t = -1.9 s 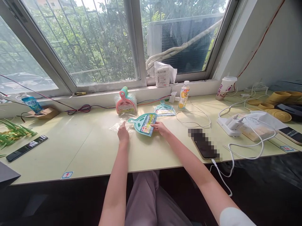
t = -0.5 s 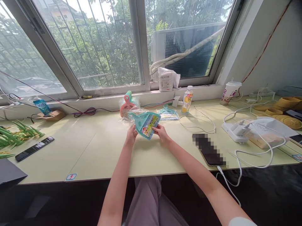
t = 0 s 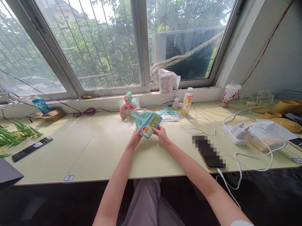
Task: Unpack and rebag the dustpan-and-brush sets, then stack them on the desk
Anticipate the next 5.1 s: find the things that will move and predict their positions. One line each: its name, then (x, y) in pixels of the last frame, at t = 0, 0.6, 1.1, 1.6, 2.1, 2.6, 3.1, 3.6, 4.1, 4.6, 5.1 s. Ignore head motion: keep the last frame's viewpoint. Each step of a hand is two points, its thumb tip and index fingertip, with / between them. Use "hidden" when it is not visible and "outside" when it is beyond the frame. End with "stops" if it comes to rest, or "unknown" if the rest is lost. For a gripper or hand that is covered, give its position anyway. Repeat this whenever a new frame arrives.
clear plastic bag: (142, 119) (145, 119) (147, 122) (152, 124) (152, 124) (152, 124) (150, 122) (150, 122) (145, 124) (144, 124) (142, 124)
left hand: (143, 127)/(145, 124) (147, 129)/(149, 126) (150, 132)/(148, 127) (152, 134)/(149, 126) (151, 134)/(148, 126) (151, 135)/(148, 126) (149, 135)/(150, 127) (147, 130)/(148, 125) (142, 129)/(143, 126) (140, 129)/(140, 125) (138, 129)/(138, 126)
right hand: (152, 127)/(152, 126) (153, 127)/(154, 126) (154, 128)/(155, 126) (160, 123)/(161, 124) (161, 122)/(160, 125) (161, 122)/(160, 125) (155, 126)/(156, 124) (154, 126)/(155, 124) (150, 130)/(150, 128) (150, 133)/(149, 130) (158, 129)/(155, 124)

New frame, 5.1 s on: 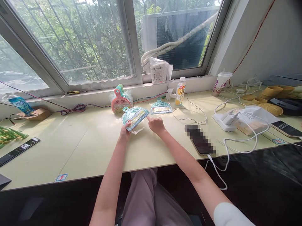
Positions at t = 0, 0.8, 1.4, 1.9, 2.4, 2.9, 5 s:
teal dustpan-and-brush set: (135, 117) (136, 118) (140, 118) (141, 120) (145, 111) (141, 114) hidden
clear plastic bag: (135, 118) (136, 118) (140, 118) (141, 120) (145, 112) (141, 114) hidden
left hand: (131, 123)/(131, 120) (132, 124)/(132, 121) (138, 126)/(139, 122) (139, 127)/(139, 123) (143, 127)/(140, 118) (132, 121)/(124, 115) (134, 120)/(137, 121)
right hand: (151, 122)/(148, 117) (150, 116)/(148, 117) (152, 113)/(153, 115) (151, 119)/(150, 119) (155, 116)/(156, 116) (149, 117)/(152, 117) unknown

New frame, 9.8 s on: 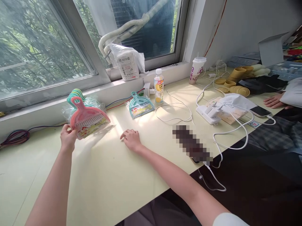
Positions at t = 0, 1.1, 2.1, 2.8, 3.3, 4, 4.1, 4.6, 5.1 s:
pink dustpan: hidden (111, 137) (105, 152) (115, 139) (109, 142) (125, 151) (125, 153) (123, 160) (117, 158)
pink brush with white bristles: hidden (111, 137) (104, 152) (111, 139) (107, 142) (119, 153) (118, 155) (120, 154) (124, 156)
colorful label card: hidden (122, 139) (118, 145) (125, 137) (125, 135) (161, 121) stops
clear plastic bag: hidden (111, 139) (93, 157) (63, 179) (53, 183) stops
right hand: (125, 138)/(121, 140) (125, 136)/(128, 129) (120, 143)/(118, 136) (129, 133)/(127, 127) (128, 132)/(126, 133) (124, 136)/(124, 137) (123, 138)/(124, 139) (126, 135)/(126, 140) (129, 133)/(130, 141)

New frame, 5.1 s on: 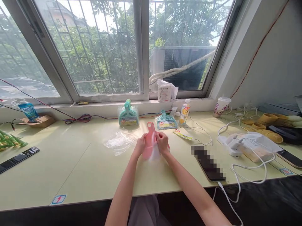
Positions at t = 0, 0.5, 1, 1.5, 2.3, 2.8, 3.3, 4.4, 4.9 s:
pink dustpan: (150, 144) (148, 146) (146, 145) (145, 145) (159, 148) (157, 149) (157, 149) (155, 147) (153, 139)
pink brush with white bristles: (156, 144) (170, 142) (170, 142) (170, 144) (157, 150) (156, 150) (156, 150) (153, 147) (153, 138)
left hand: (144, 138)/(147, 134) (140, 140)/(141, 141) (138, 138)/(138, 140) (137, 138)/(137, 140) (147, 143)/(148, 145) (144, 142)/(146, 143) (144, 144)/(146, 145) (145, 137)/(145, 131) (150, 138)/(149, 135)
right hand: (160, 133)/(159, 139) (169, 134)/(168, 136) (166, 136)/(168, 136) (166, 137)/(169, 137) (153, 143)/(154, 142) (150, 143)/(151, 144) (150, 144)/(152, 144) (150, 140)/(153, 140) (166, 132)/(165, 130)

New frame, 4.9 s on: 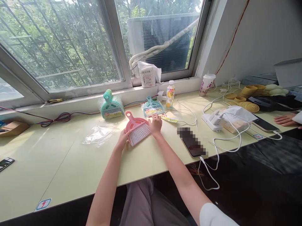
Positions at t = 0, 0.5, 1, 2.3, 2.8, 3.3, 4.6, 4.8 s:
pink dustpan: (137, 129) (133, 128) (132, 127) (134, 124) (133, 126) (134, 130) (129, 126) (129, 126)
pink brush with white bristles: (137, 128) (132, 127) (129, 127) (131, 122) (130, 125) (131, 129) (125, 125) (126, 124)
colorful label card: (169, 119) (166, 115) (131, 125) (135, 126) (135, 128) (136, 130) (131, 127) (130, 126)
clear plastic bag: (99, 135) (99, 135) (99, 135) (99, 136) (101, 137) (107, 134) (113, 115) (118, 117)
left hand: (133, 129)/(133, 125) (128, 127)/(128, 122) (126, 126)/(128, 122) (113, 135)/(116, 131) (116, 136)/(115, 132) (114, 135)/(114, 134) (107, 125)/(101, 124) (117, 126)/(117, 120)
right hand: (150, 120)/(149, 118) (166, 119)/(164, 117) (133, 131)/(128, 129) (138, 126)/(139, 124) (138, 128)/(138, 125) (139, 129)/(138, 127) (135, 128)/(135, 126) (134, 128)/(135, 125)

